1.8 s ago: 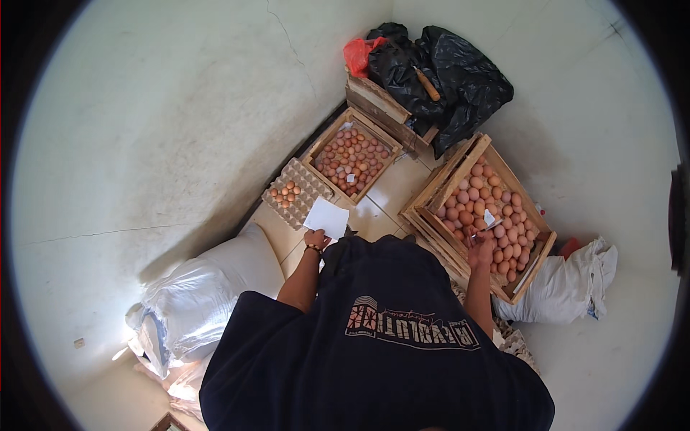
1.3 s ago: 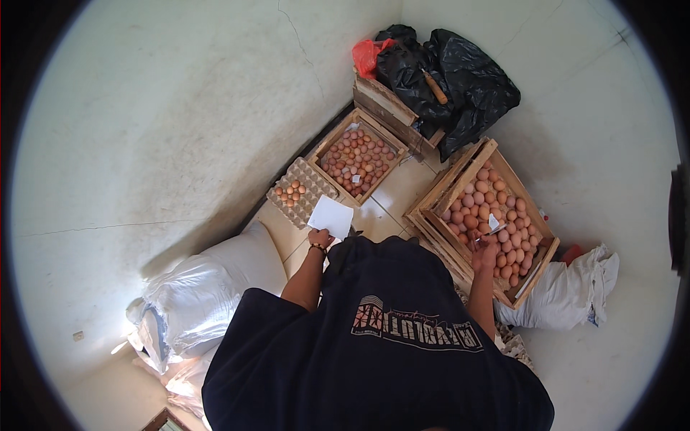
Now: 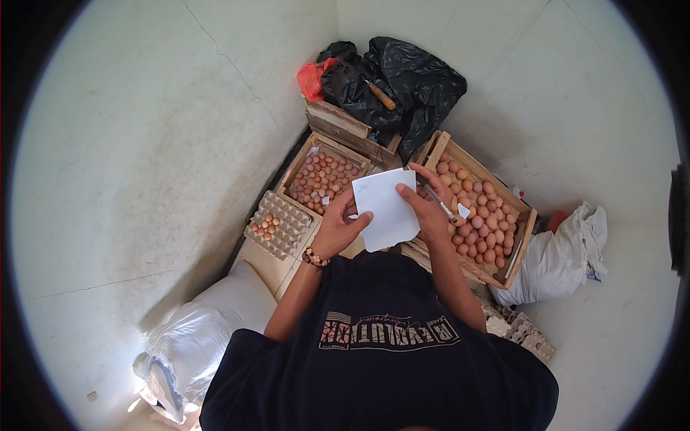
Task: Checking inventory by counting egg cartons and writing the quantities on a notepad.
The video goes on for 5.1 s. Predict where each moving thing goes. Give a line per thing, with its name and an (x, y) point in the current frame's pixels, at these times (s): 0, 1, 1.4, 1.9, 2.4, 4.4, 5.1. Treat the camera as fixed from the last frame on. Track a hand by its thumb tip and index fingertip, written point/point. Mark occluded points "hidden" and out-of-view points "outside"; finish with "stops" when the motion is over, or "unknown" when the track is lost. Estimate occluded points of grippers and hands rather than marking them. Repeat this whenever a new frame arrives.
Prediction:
black ballpoint pen: (438, 200) (422, 220) (424, 220) (423, 218) (423, 217) (427, 224) (426, 226)
left hand: (371, 212)/(369, 185) (354, 188)/(375, 184) unknown
right hand: (400, 186)/(408, 167) (380, 203)/(385, 195) (384, 200)/(389, 194) (383, 197)/(387, 193) (382, 197)/(387, 193) (384, 202)/(391, 195) (385, 203)/(392, 198)

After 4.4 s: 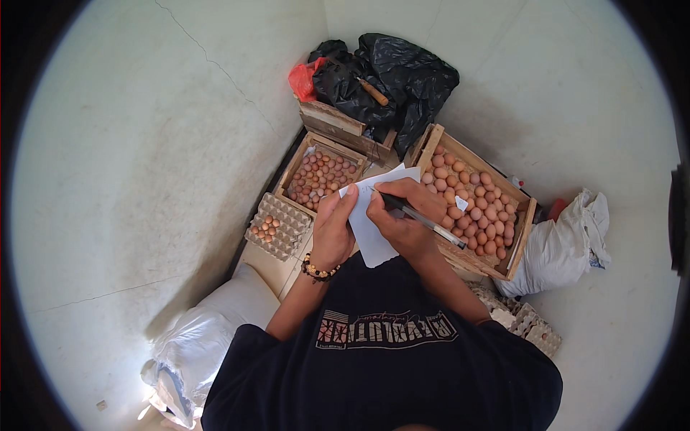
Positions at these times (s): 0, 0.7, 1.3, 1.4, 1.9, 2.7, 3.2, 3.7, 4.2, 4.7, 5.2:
black ballpoint pen: (418, 218) (418, 219) (420, 221) (419, 220) (424, 218) (425, 219) (425, 217) (425, 217) (438, 213) (418, 213) (444, 219)
right hand: (374, 198)/(380, 189) (375, 198)/(382, 193) (377, 200)/(384, 195) (376, 200)/(383, 193) (378, 200)/(387, 192) (380, 198)/(387, 195) (380, 197)/(388, 194) (380, 196)/(389, 196) (392, 196)/(402, 189) (377, 203)/(384, 193) (412, 185)/(411, 172)

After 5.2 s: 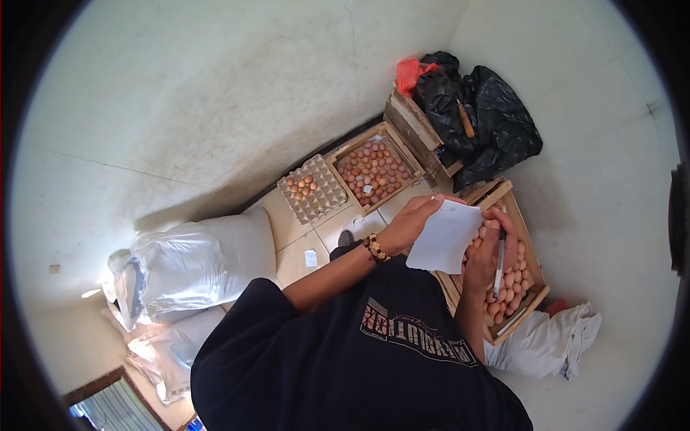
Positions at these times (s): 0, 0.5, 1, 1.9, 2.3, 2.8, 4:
white paper notepad: (444, 237) (443, 228) (431, 235) (497, 261) (532, 319) (496, 365) outside
black ballpoint pen: (500, 264) (499, 243) (483, 242) (509, 294) (521, 354) (463, 388) outside
left hand: (441, 194)/(461, 204) (444, 208)/(452, 200) (427, 197)/(455, 192) (512, 212)/(524, 220) (560, 287)/(567, 288) (532, 359)/(537, 358) outside
right hand: (489, 222)/(495, 211) (474, 212)/(499, 197) (460, 214)/(474, 195) (494, 288)/(532, 271) (523, 342)/(549, 337) (469, 375)/(495, 378) outside

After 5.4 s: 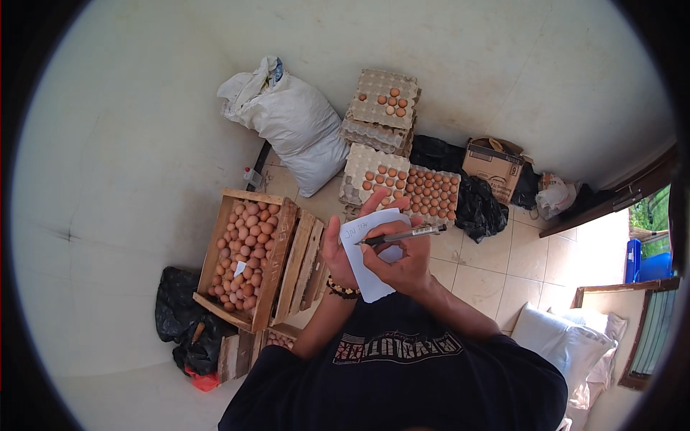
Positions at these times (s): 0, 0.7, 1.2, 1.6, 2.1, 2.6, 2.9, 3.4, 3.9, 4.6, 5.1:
white paper notepad: (375, 252) (378, 250) (382, 249) (383, 248) (385, 249) (388, 247) (389, 246) (392, 244) (393, 243) (398, 238) (397, 236)
black ballpoint pen: (401, 235) (403, 233) (405, 231) (409, 230) (413, 230) (418, 230) (421, 229) (423, 228) (425, 223) (431, 218) (439, 212)
left hand: (329, 214)/(381, 190) (331, 211)/(387, 185) (334, 209)/(388, 183) (334, 207)/(391, 182) (334, 207)/(392, 179) unknown

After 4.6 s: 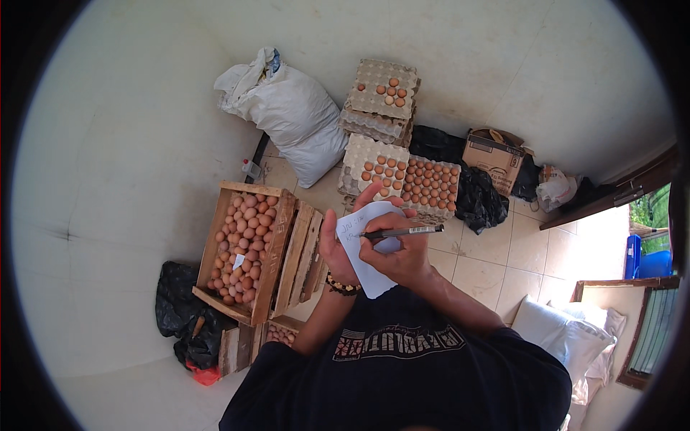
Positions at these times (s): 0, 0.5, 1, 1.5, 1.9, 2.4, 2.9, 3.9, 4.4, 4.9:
white paper notepad: (371, 248) (371, 246) (372, 245) (374, 244) (376, 244) (373, 236) (379, 239) (386, 239) (389, 236) (393, 235)
black ballpoint pen: (400, 232) (408, 226) (407, 224) (412, 221) (413, 223) (459, 213) (437, 218) (438, 214) (439, 212) (444, 210)
right hand: (364, 243)/(372, 231) (368, 238)/(378, 221) (368, 236)/(376, 219) (371, 235)/(381, 217) (374, 234)/(381, 222) (411, 215)/(428, 198) (394, 220)/(404, 204) (398, 218)/(405, 202) stops

